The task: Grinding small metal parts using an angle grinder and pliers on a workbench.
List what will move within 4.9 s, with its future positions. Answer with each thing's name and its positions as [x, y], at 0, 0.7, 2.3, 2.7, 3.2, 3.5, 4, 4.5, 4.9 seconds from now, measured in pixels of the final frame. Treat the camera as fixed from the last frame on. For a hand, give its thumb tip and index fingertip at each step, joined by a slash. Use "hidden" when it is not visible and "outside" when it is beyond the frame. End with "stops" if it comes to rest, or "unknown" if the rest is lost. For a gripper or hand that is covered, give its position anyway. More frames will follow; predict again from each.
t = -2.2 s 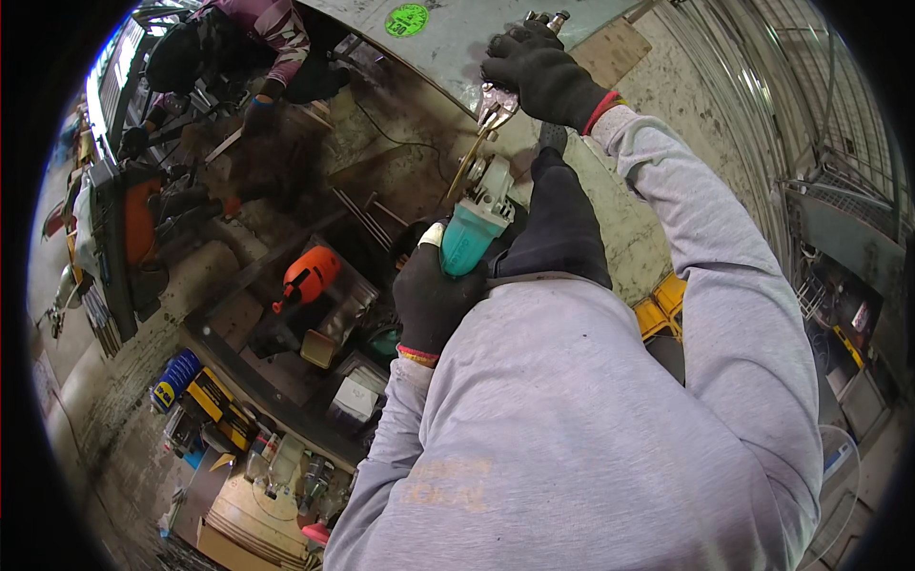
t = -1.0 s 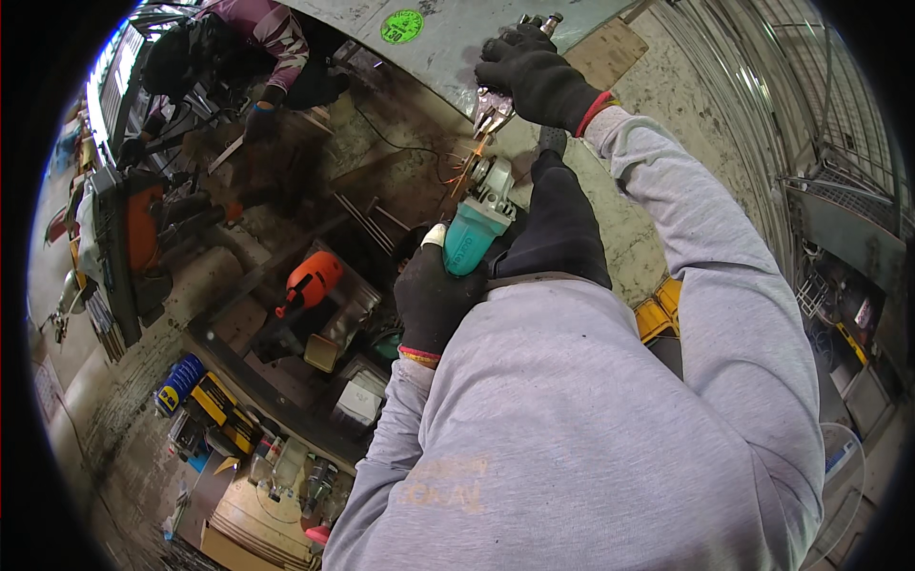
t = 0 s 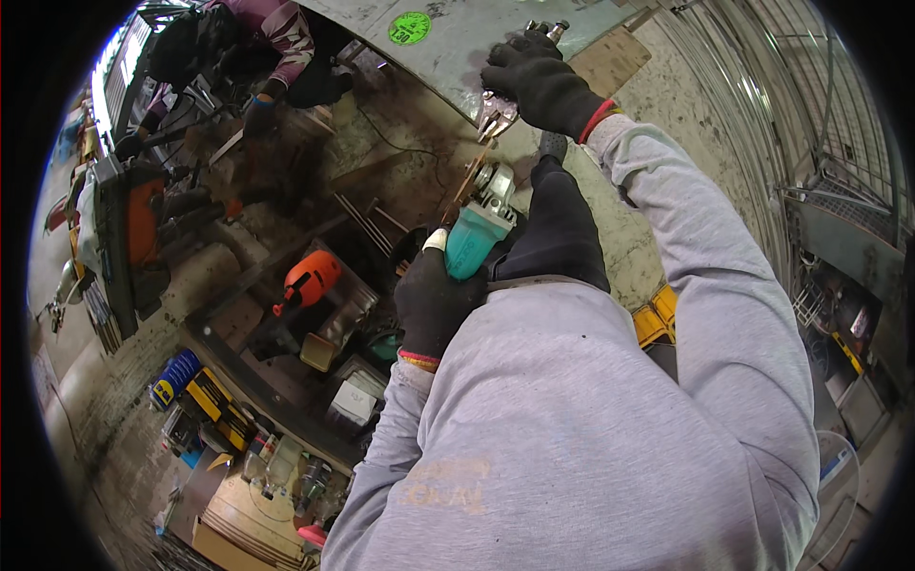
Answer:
teal angle grinder: [476, 233] [453, 248] [477, 230] [479, 230] [458, 253] [465, 242] [475, 232] [476, 230] [410, 248]
left hand: [480, 269]/[447, 233] [463, 285]/[431, 250] [481, 262]/[448, 230] [486, 263]/[451, 231] [469, 293]/[436, 256] [474, 281]/[443, 241] [481, 268]/[452, 231] [479, 266]/[452, 233] [437, 283]/[407, 258]

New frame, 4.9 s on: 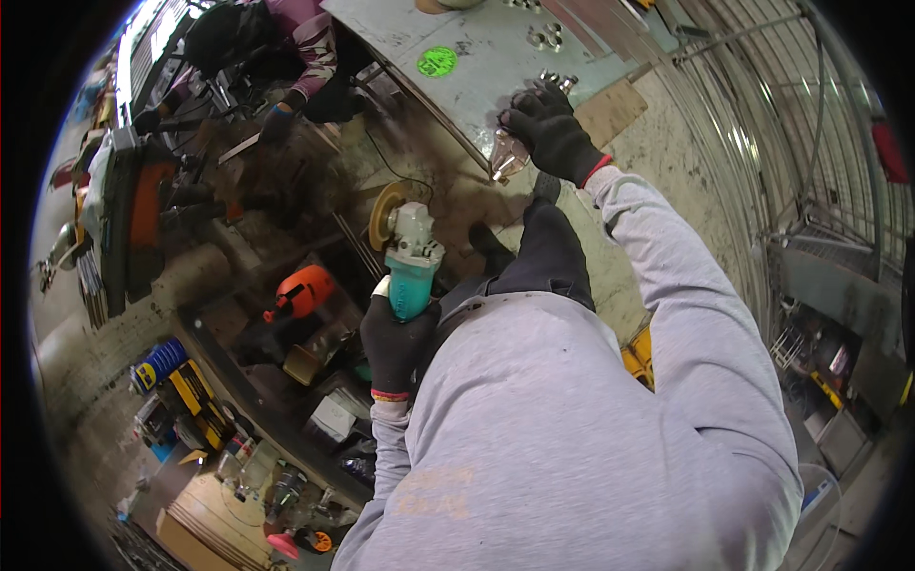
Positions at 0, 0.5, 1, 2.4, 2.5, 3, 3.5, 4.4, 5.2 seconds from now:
teal angle grinder: [412, 268] [354, 271] [364, 203] [400, 26] [395, 17] [409, 6] outside outside outside
steel locking pliers: [522, 134] [506, 91] [513, 81] [513, 79] [507, 84] [511, 98] [542, 86] [497, 62] [523, 60]
small metal ring: [499, 178] [464, 109] [459, 103] [452, 112] [446, 118] [447, 118] [475, 80] [470, 31] [492, 62]
left hand: [434, 304]/[407, 278] [403, 292]/[379, 275] [402, 243]/[376, 218] [419, 86]/[399, 87] [414, 68]/[389, 72] [427, 52]/[399, 62] [426, 53]/[398, 62] [508, 91]/[510, 105] [494, 66]/[505, 73]
right hand: [513, 132]/[503, 119] [504, 96]/[494, 82] [433, 236]/[405, 212] [542, 103]/[533, 80] [540, 103]/[527, 82] [546, 114]/[540, 92] [575, 110]/[575, 109] [504, 114]/[489, 108] [543, 100]/[521, 85]

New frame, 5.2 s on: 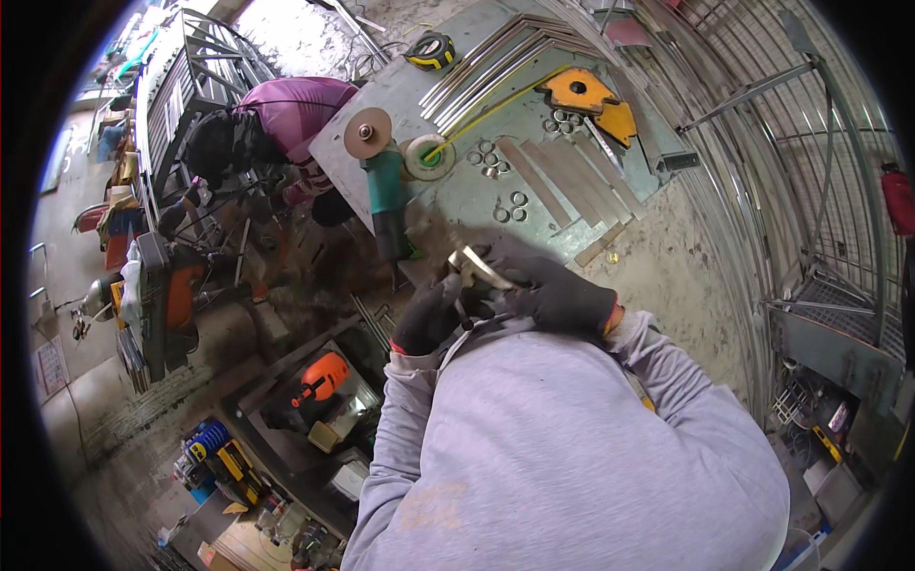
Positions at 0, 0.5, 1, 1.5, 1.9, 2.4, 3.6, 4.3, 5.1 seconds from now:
steel locking pliers: [479, 271] [382, 280] [351, 298] [454, 272] [465, 275] [465, 272] [464, 267] [466, 261] [445, 222]
small metal ring: [457, 257] [537, 187] hidden hidden hidden hidden hidden hidden hidden
small metal ring: [502, 214] [502, 214] [502, 201] [494, 192] [480, 218] [473, 220] [468, 213] [470, 213] [429, 163]
left hand: [456, 271]/[475, 252] [386, 339]/[385, 305] [349, 350]/[346, 330] [473, 317]/[472, 269] [477, 324]/[481, 283] [488, 313]/[490, 299] [481, 303]/[495, 292] [483, 292]/[498, 286] [466, 237]/[485, 232]
right hand: [500, 300]/[485, 274] [526, 223]/[525, 189] [508, 211]/[493, 191] [504, 205]/[481, 172] [489, 232]/[463, 202] [482, 233]/[452, 197] [490, 235]/[454, 195] [483, 230]/[458, 192] [471, 256]/[464, 224]

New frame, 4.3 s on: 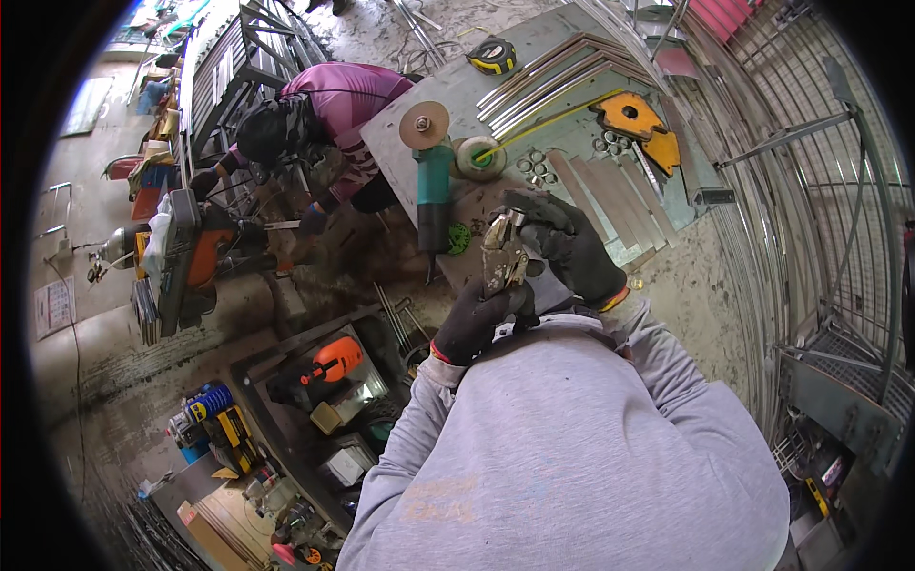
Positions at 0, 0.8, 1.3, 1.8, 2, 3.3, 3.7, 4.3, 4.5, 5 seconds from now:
teal angle grinder: [433, 170] [433, 170] [433, 170] [433, 170] [433, 170] [433, 169] [420, 175] [440, 226] [446, 229] [447, 258]
steel locking pliers: [503, 264] [487, 224] [485, 223] [483, 222] [481, 217] [538, 268] [536, 266] [539, 259] stops
small metal ring: [515, 217] [480, 164] [477, 161] [474, 162] [471, 159] [484, 295] [486, 300] hidden hidden hidden
left hand: [517, 296]/[531, 292] [510, 239]/[527, 237] [506, 241]/[524, 233] [504, 237]/[519, 241] [496, 233]/[516, 235] [459, 227]/[418, 214] [431, 235]/[423, 232] [470, 333]/[465, 295] [474, 331]/[462, 292] [466, 344]/[450, 299]
right hand: [526, 236]/[505, 195] [507, 259]/[504, 228] [533, 232]/[506, 228] [508, 260]/[500, 238] [503, 250]/[499, 237] [507, 300]/[494, 279] [484, 292]/[473, 258] [430, 243]/[425, 235] [431, 246]/[428, 233] [435, 271]/[426, 257]

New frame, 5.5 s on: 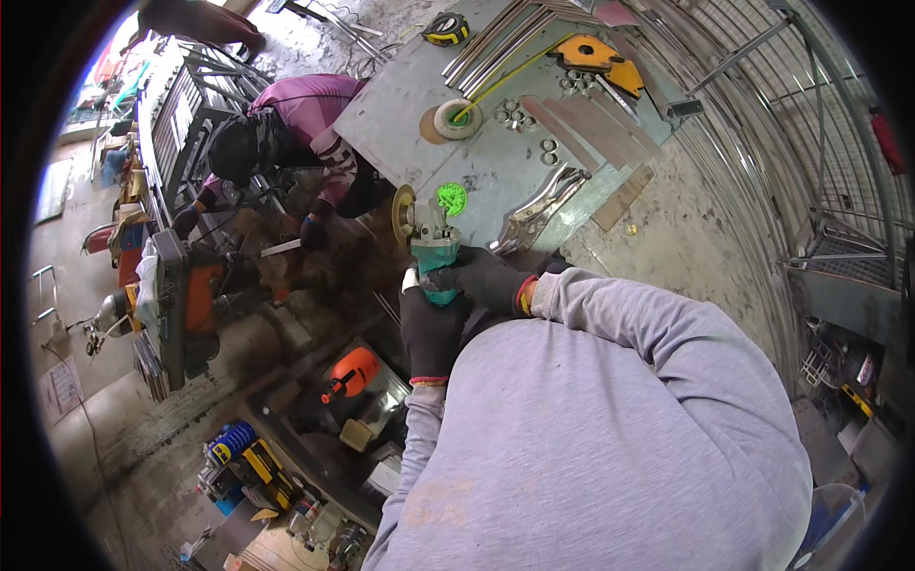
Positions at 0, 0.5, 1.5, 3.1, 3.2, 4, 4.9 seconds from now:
teal angle grinder: [435, 258] [421, 296] [462, 337] [462, 347] [463, 347] [476, 366] [480, 366]
steel locking pliers: [535, 213] [535, 213] [526, 236] [525, 242] stops
small metal ring: [495, 248] [495, 248] [499, 268] [502, 290] stops
left hand: [462, 295]/[433, 273] [441, 328]/[421, 312] [463, 365]/[444, 333] [463, 373]/[444, 338] [464, 374]/[445, 338] [475, 391]/[460, 362] [479, 389]/[466, 360]
right hand: [427, 282]/[427, 263] [482, 304]/[476, 281] [521, 232]/[522, 208] [532, 258]/[505, 238] [530, 258]/[505, 238] [515, 263]/[497, 244] [521, 257]/[498, 241]

